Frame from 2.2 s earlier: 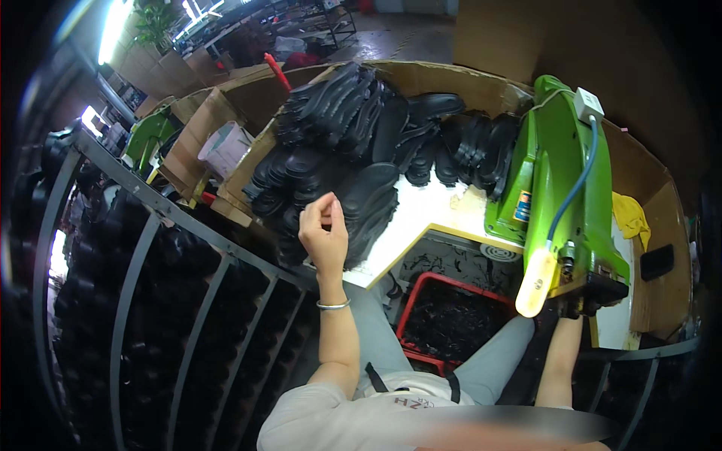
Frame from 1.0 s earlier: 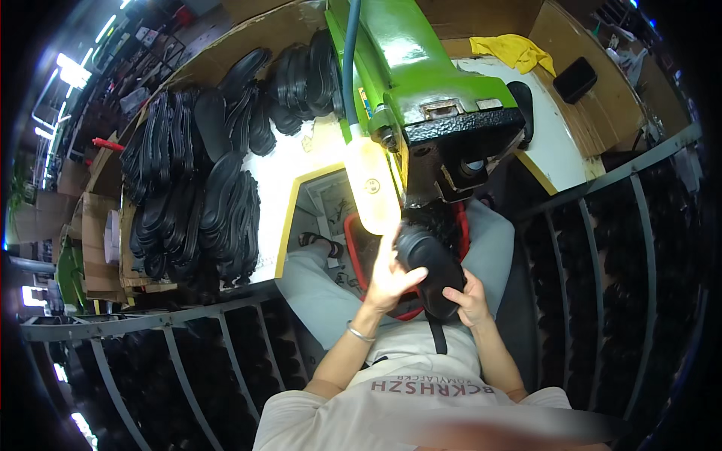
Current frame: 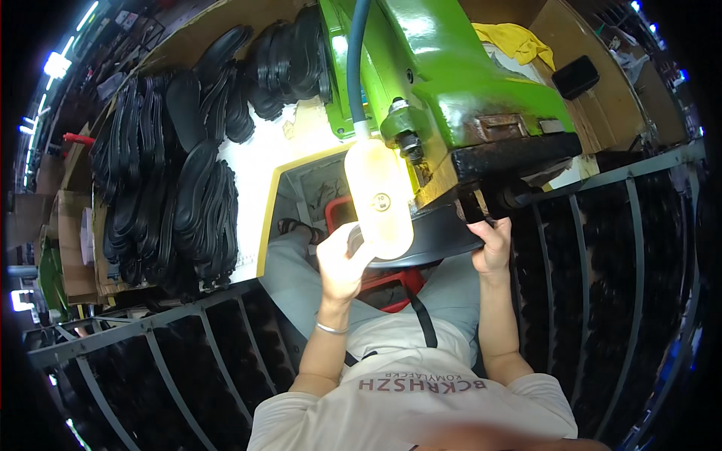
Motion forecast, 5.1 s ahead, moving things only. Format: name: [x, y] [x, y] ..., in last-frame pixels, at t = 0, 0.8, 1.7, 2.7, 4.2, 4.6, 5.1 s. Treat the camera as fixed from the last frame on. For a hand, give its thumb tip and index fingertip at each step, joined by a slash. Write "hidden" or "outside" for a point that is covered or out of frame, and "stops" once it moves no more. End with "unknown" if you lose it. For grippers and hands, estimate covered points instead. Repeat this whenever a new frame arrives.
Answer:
black rubber shoe sole: [423, 237] [429, 261] [380, 259] [428, 225] [578, 113] [520, 76] [520, 76]
black rubber shoe sole: hidden hidden hidden hidden hidden [254, 103] [406, 267]
left hand: [377, 242]/[367, 221] [409, 244]/[401, 227] [351, 270]/[338, 268] [367, 237]/[352, 231] [260, 62]/[267, 77] [239, 140]/[231, 140] [399, 263]/[383, 224]
right hand: [470, 219]/[476, 200] [448, 304]/[449, 288] [415, 227]/[427, 187] [477, 199]/[484, 189] [536, 128]/[548, 125] [498, 143]/[519, 137] [419, 282]/[420, 262]

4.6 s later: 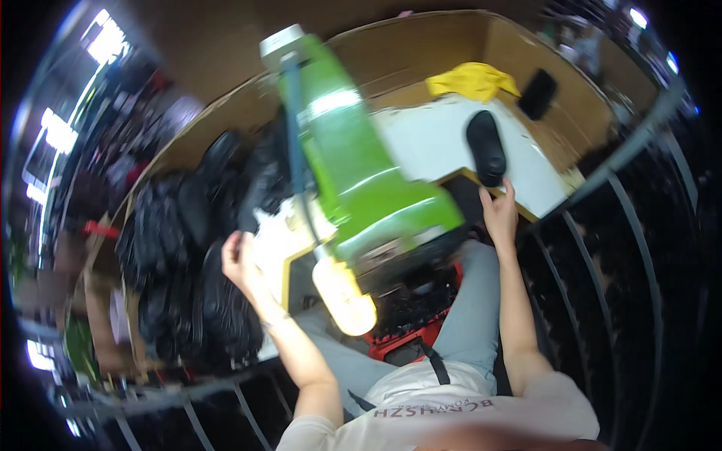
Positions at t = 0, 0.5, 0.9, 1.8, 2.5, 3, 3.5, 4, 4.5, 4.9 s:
black rubber shoe sole: [259, 201] [412, 328] [432, 314] [407, 312] [453, 314] [457, 295] [407, 307] [430, 302] [455, 309] [447, 291]
left hand: [252, 235]/[245, 235] [402, 327]/[384, 296] [423, 291]/[419, 289] [368, 337]/[360, 324] [423, 304]/[413, 283] [419, 294]/[412, 288] [363, 314]/[352, 303] [395, 316]/[388, 299] [422, 288]/[419, 282] [404, 298]/[394, 282]
right hand: [481, 194]/[500, 181] [428, 338]/[427, 320] [425, 353]/[423, 329] [431, 289]/[434, 266] [496, 325]/[496, 312] [505, 272]/[505, 257] [442, 274]/[442, 249] [465, 286]/[465, 268] [487, 329]/[487, 315] [487, 259]/[489, 245]

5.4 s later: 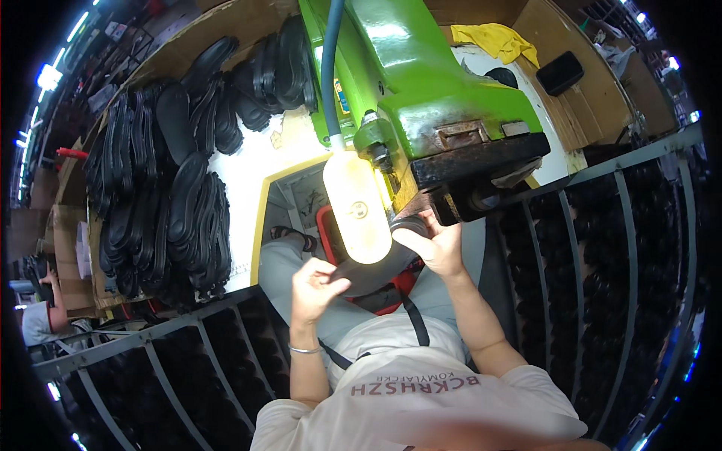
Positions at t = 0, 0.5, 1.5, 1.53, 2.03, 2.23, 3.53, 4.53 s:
black rubber shoe sole: [378, 266] [422, 252] [402, 256] [405, 263] [416, 243] [417, 244] [414, 240] [407, 263]
left hand: [347, 279]/[336, 267] [411, 236]/[403, 235] [384, 253]/[373, 237] [394, 253]/[384, 237] [422, 247]/[409, 230] [418, 237]/[400, 223] [367, 252]/[353, 224] [395, 233]/[391, 230]
right hand: [399, 232]/[405, 209] [405, 290]/[405, 271] [434, 247]/[436, 233] [426, 260]/[426, 245] [436, 234]/[438, 224] [439, 220]/[440, 214] [450, 242]/[460, 232] [425, 230]/[431, 220]

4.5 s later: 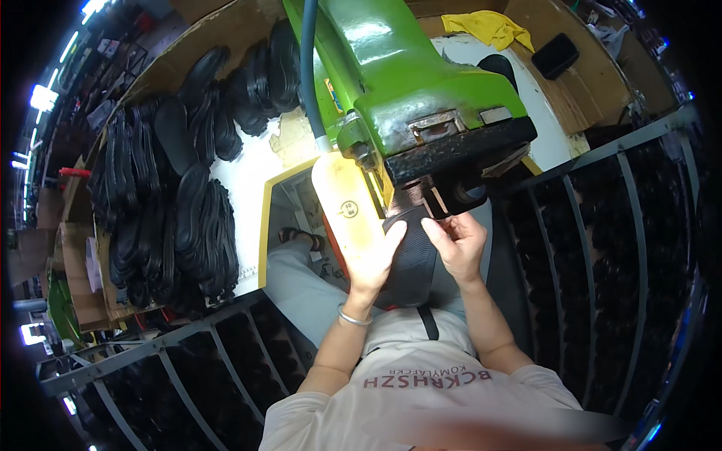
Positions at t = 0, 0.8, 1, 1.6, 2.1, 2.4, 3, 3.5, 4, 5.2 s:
black rubber shoe sole: [411, 257] [410, 252] [420, 250] [436, 233] [399, 247] [407, 240] [397, 264] [467, 233] [561, 123] [495, 63]
left hand: [397, 228]/[392, 225] [399, 234]/[393, 228] [398, 242]/[389, 231] [411, 229]/[398, 214] [398, 246]/[382, 239] [406, 226]/[389, 220] [387, 232]/[376, 224] [404, 224]/[395, 223] [370, 272]/[361, 256] [288, 97]/[280, 100]
right hand: [426, 223]/[431, 213] [430, 297]/[427, 282] [460, 279]/[460, 267] [493, 242]/[496, 232] [429, 251]/[429, 234] [404, 269]/[401, 250] [421, 299]/[417, 285] [469, 265]/[468, 251] [533, 167]/[528, 162] [446, 187]/[448, 184]

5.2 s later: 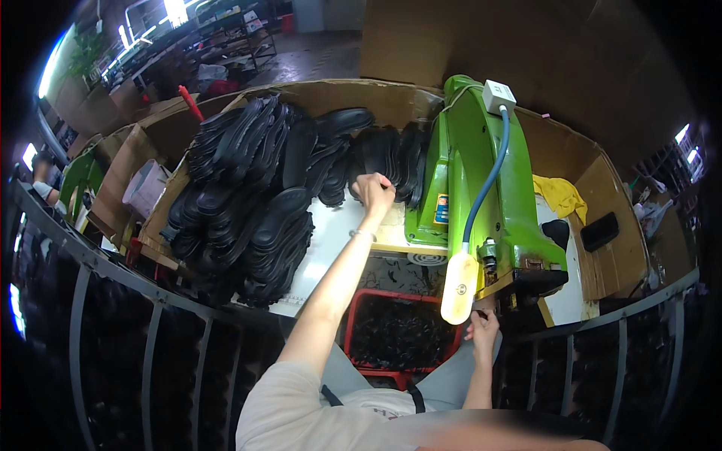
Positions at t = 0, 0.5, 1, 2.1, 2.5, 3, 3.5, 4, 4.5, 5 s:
black rubber shoe sole: [372, 154] [374, 174] [422, 343] [467, 329] [428, 330] [464, 325] [443, 335] [471, 348] [462, 323] [460, 341]
left hand: [398, 187]/[391, 186] [369, 201]/[344, 187] [416, 343]/[413, 316] [436, 325]/[436, 316] [381, 335]/[380, 320] [438, 325]/[432, 305] [404, 356]/[404, 342] [436, 330]/[435, 324] [406, 328]/[402, 316] [435, 374]/[435, 360]
right hand: [476, 315]/[479, 313] [447, 330]/[447, 325] [429, 378]/[435, 358] [509, 320]/[517, 306] [461, 323]/[475, 303] [497, 317]/[504, 310] [451, 320]/[463, 307] [470, 387]/[470, 379] [483, 324]/[486, 308] [442, 327]/[464, 300]

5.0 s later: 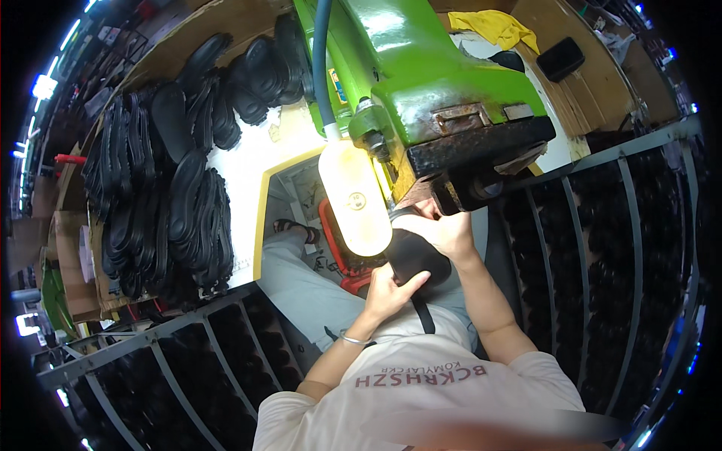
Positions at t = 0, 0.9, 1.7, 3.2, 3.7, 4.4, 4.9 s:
black rubber shoe sole: [417, 253] [428, 228] [408, 232] [504, 60] stops
black rubber shoe sole: [265, 67] [265, 67] [265, 67] [265, 67] [241, 99] [422, 251] [443, 248]
left hand: [422, 276]/[416, 259] [366, 230]/[356, 220] [361, 253]/[351, 240] [291, 107]/[273, 108] [263, 124]/[241, 124] [421, 238]/[415, 226] [412, 227]/[406, 229]
right hand: [400, 226]/[415, 182] [479, 196]/[480, 187] [459, 199]/[460, 196] [463, 211]/[463, 213] [431, 221]/[432, 221] [424, 280]/[424, 255] [462, 272]/[471, 241]

